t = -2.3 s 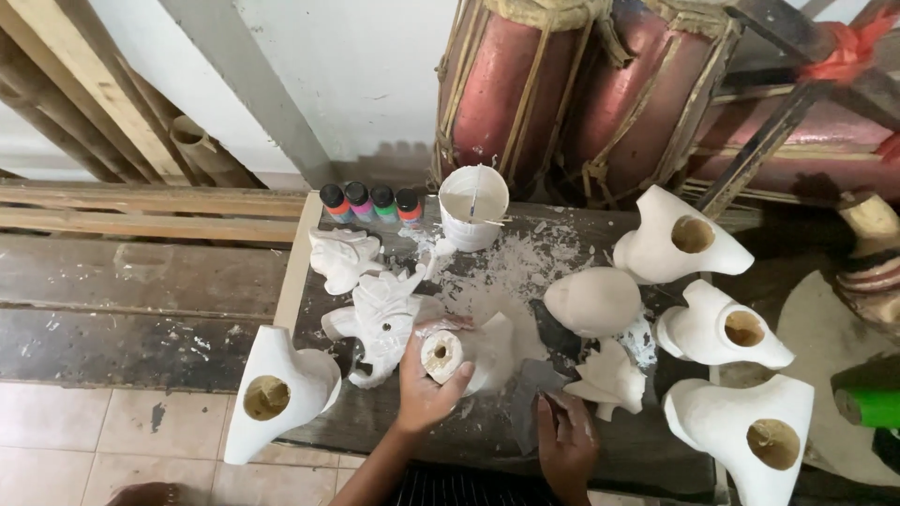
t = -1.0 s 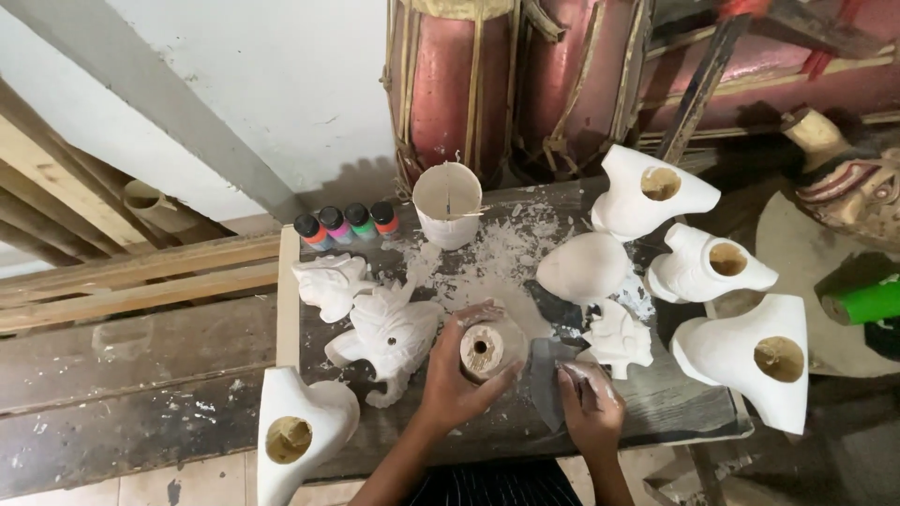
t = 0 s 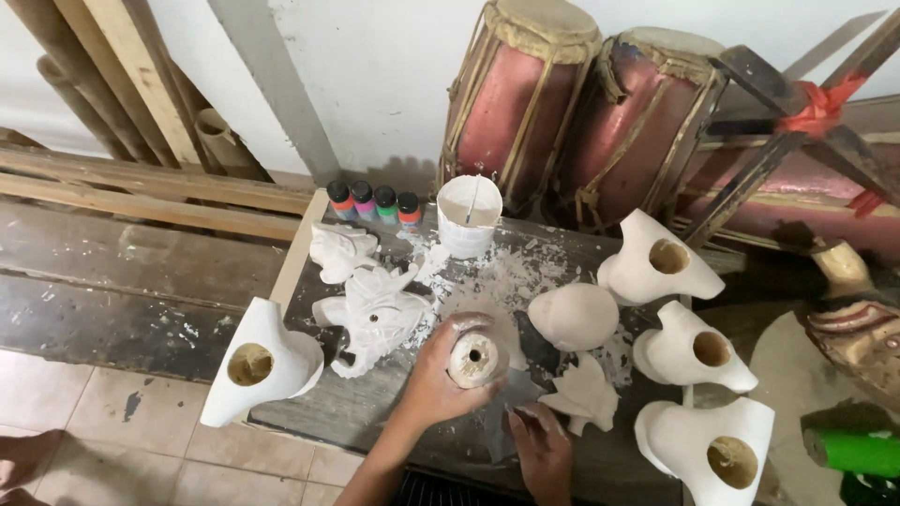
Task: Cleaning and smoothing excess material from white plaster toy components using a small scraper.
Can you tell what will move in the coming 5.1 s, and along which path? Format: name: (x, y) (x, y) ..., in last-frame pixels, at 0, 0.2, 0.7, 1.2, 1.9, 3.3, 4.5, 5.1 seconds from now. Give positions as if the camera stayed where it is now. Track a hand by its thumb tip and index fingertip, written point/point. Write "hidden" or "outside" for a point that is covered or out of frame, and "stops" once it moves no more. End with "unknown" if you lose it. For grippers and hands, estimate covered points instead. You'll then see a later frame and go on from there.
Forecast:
white plaster torso piece: (480, 346) (476, 348) (480, 336) (469, 320) (461, 327) (471, 335) stops
small thin scraper: (523, 413) (526, 410) (552, 410) (535, 378) (485, 367) (474, 379) (470, 373) (476, 368)
left hand: (509, 383)/(487, 321) (504, 380)/(467, 322) (490, 400)/(508, 354) (455, 374)/(486, 376) (478, 409)/(437, 341) (467, 410)/(448, 348) stops
right hand: (514, 420)/(514, 415) (516, 416)/(515, 411) (548, 413)/(542, 410) (528, 386)/(526, 373) (484, 376)/(480, 361) (474, 396)/(463, 381) (471, 392)/(458, 376) (476, 387)/(466, 369)

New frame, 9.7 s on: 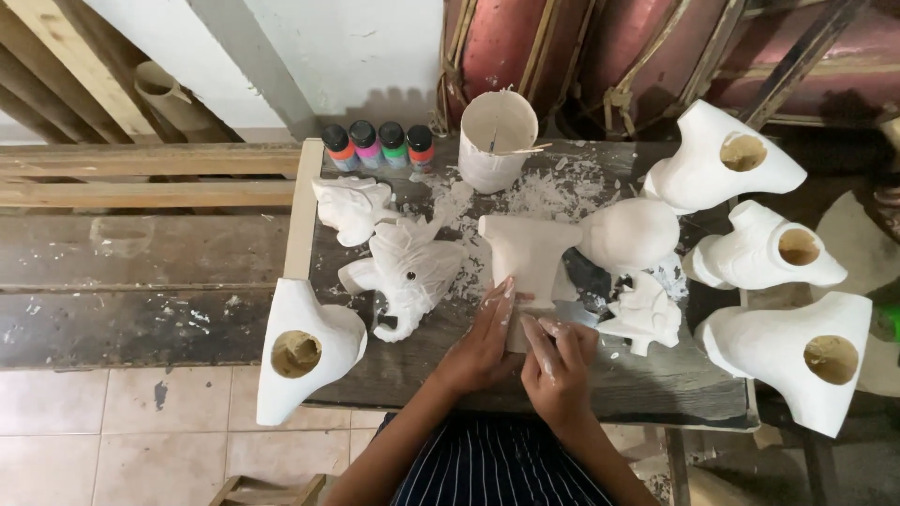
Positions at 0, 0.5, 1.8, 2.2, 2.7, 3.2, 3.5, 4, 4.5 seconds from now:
small thin scraper: (536, 313) (538, 332) (545, 314) (546, 311) (549, 318) (547, 324) (551, 318) stops
right hand: (539, 333)/(523, 318) (539, 355)/(528, 338) (555, 331)/(537, 318) (552, 328)/(533, 317) (552, 334)/(540, 320) (553, 341)/(540, 324) (558, 334)/(545, 319) stops

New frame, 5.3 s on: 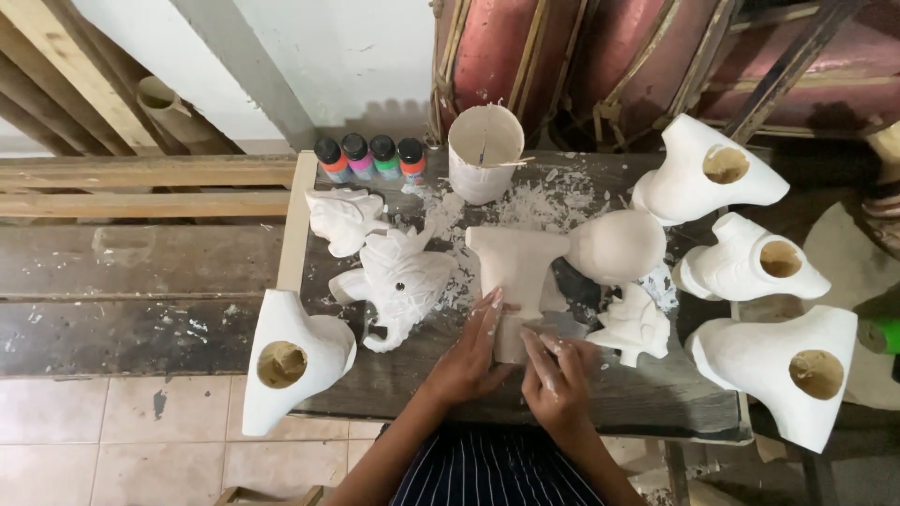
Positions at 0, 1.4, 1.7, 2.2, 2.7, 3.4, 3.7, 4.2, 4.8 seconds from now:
small thin scraper: (533, 330) (531, 321) (528, 330) (526, 331) (522, 347) (516, 335) (518, 330) (522, 350) (527, 338)
right hand: (535, 348)/(525, 332) (532, 342)/(523, 325) (534, 350)/(524, 336) (525, 352)/(516, 338) (522, 366)/(508, 354) (515, 355)/(503, 337) (517, 346)/(506, 332) (520, 368)/(508, 356) (529, 356)/(518, 344)

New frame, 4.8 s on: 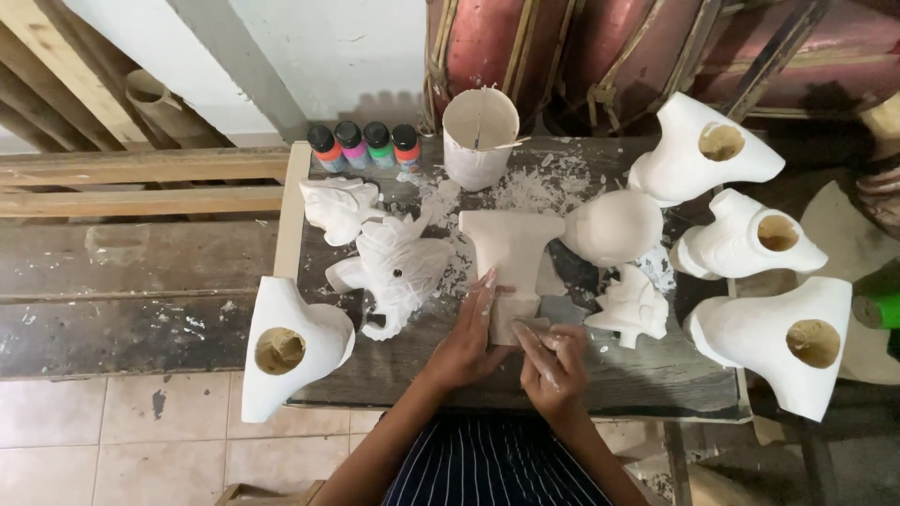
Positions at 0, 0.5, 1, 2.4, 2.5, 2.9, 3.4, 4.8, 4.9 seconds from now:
small thin scraper: (527, 322) (524, 347) (542, 308) (530, 324) (529, 330) (525, 327) (529, 315) (526, 323) (523, 329)
right hand: (529, 340)/(518, 327) (522, 362)/(510, 354) (544, 321)/(536, 309) (530, 341)/(525, 324) (526, 345)/(519, 333) (522, 347)/(516, 331) (525, 334)/(524, 313) (521, 341)/(518, 324) (522, 345)/(513, 331)

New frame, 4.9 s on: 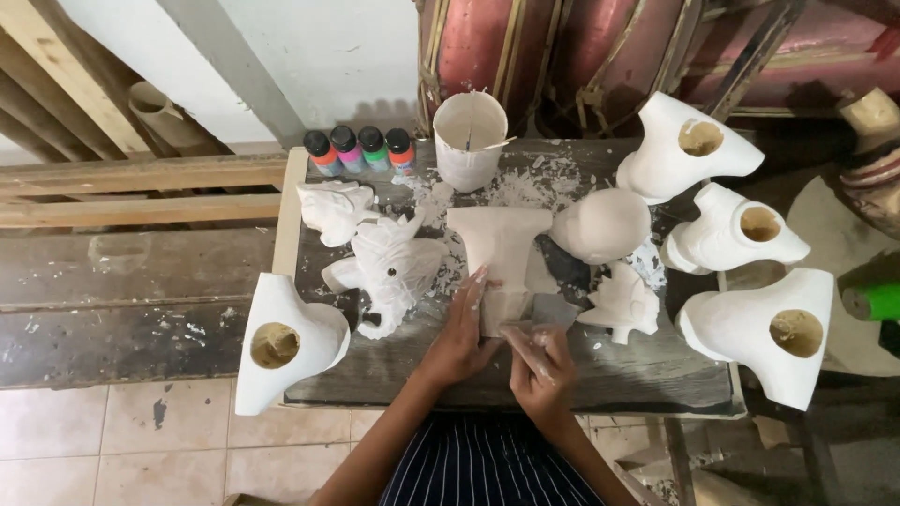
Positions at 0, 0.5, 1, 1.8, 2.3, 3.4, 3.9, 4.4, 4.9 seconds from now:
small thin scraper: (516, 325) (521, 302) (516, 297) (527, 296) (524, 312) (523, 308) (512, 324) (514, 303) (500, 310)
right hand: (515, 340)/(506, 326) (529, 315)/(506, 309) (526, 309)/(503, 301) (530, 306)/(520, 297) (525, 316)/(508, 308) (520, 322)/(517, 308) (513, 339)/(502, 325) (522, 317)/(503, 312) (506, 321)/(482, 321)

